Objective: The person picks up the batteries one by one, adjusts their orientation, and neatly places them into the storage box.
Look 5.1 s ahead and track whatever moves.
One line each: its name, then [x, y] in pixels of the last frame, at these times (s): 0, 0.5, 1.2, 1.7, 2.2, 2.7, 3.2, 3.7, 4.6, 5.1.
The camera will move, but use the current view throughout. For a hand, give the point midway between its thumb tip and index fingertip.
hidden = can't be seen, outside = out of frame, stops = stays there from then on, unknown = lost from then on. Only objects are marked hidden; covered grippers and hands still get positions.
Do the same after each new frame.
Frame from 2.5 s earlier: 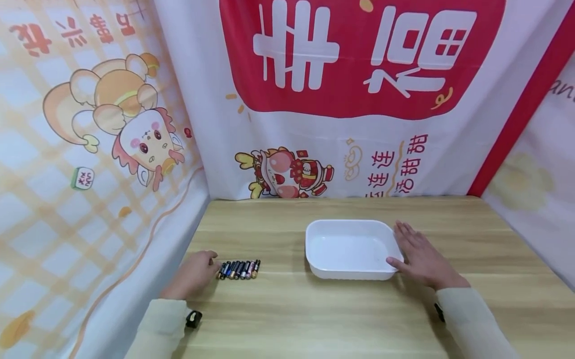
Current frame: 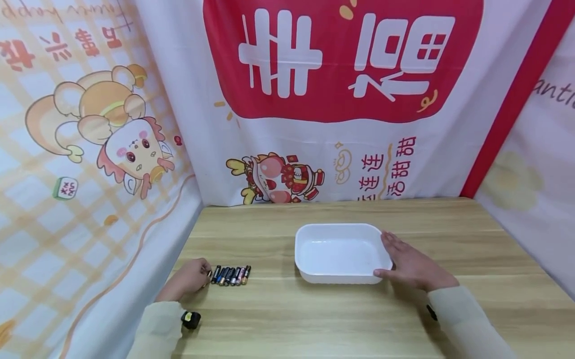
black and copper battery: [208, 278] [205, 276] [207, 273] [214, 263] [229, 257] [242, 252] [255, 244] [266, 239] [293, 237] [307, 237]
left hand: [205, 274] [205, 272] [205, 268] [211, 260] [227, 253] [239, 247] [252, 240] [263, 234] [289, 232] [305, 231]

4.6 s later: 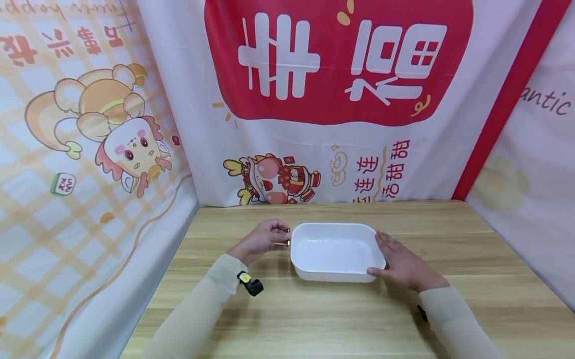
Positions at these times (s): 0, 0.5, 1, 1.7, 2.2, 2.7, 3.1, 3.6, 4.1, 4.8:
black and copper battery: [289, 237] [304, 237] [317, 238] [328, 236] [339, 241] [349, 252] [357, 253] [362, 252] [366, 256] hidden
left hand: [286, 232] [301, 232] [314, 233] [325, 232] [337, 237] [347, 249] [355, 251] [360, 251] stops

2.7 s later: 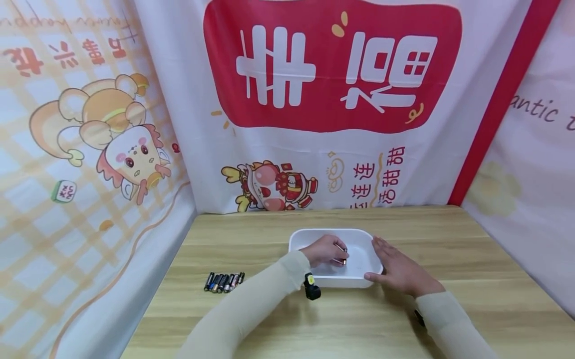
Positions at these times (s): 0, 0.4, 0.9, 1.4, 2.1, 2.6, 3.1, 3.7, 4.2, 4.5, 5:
black and copper battery: [346, 256] [354, 258] [359, 257] [363, 261] hidden hidden hidden [366, 262] stops
left hand: [344, 254] [353, 255] [358, 256] [360, 259] [360, 259] [363, 257] [363, 257] [354, 259] [340, 253] [335, 248] [316, 237]

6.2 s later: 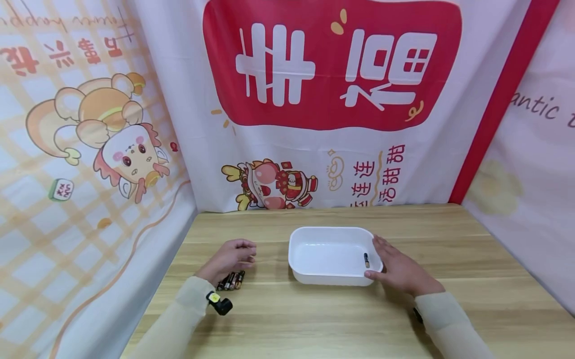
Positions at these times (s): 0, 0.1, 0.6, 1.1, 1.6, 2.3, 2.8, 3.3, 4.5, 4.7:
black battery: [209, 280] [209, 280] [209, 280] [209, 280] [209, 280] [208, 279] [205, 280] [200, 276] [209, 263] [212, 258]
left hand: [252, 248] [245, 249] [216, 250] [202, 261] [206, 269] [207, 276] [204, 277] [200, 271] [207, 258] [209, 253]

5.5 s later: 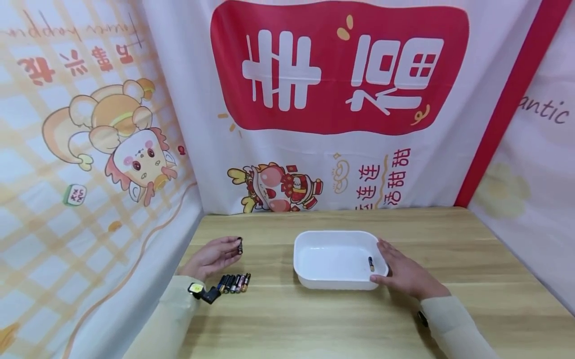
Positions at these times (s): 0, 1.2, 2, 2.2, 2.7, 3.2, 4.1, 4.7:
black battery: [240, 245] [286, 240] [311, 244] [316, 245] [324, 248] [332, 252] [343, 256] [349, 258]
left hand: [235, 241] [283, 235] [308, 238] [313, 240] [321, 243] [330, 246] [340, 251] [347, 253]

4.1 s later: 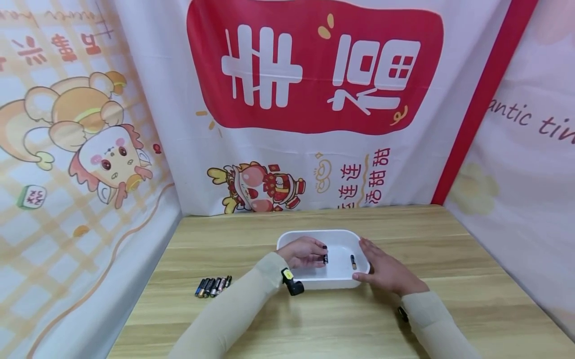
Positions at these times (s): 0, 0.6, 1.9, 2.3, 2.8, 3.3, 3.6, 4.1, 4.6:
black battery: [325, 255] [331, 256] [346, 262] [349, 265] stops
left hand: [323, 250] [330, 252] [345, 259] [346, 263] [344, 262] [343, 261] [344, 262] [329, 250] [306, 244]

